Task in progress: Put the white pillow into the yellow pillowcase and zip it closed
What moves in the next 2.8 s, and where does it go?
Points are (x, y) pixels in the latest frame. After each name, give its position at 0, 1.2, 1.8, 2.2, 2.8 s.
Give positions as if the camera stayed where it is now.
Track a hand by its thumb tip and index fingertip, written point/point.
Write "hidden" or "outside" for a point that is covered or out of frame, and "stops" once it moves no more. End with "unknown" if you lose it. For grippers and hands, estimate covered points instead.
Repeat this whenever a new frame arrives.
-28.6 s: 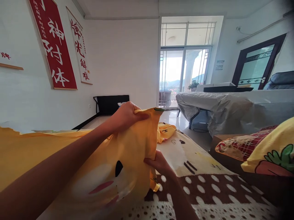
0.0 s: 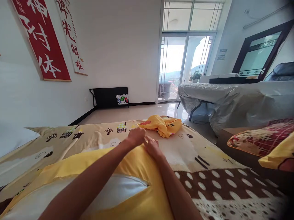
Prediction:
yellow pillowcase: (94, 177) (96, 174) (97, 172) (102, 168) (97, 172)
white pillow: (108, 196) (132, 199) (122, 195) (77, 186) (75, 200)
right hand: (146, 141)/(145, 140) (149, 153)/(147, 153) (134, 193)/(138, 179) (141, 172)/(138, 174) (146, 166)/(141, 166)

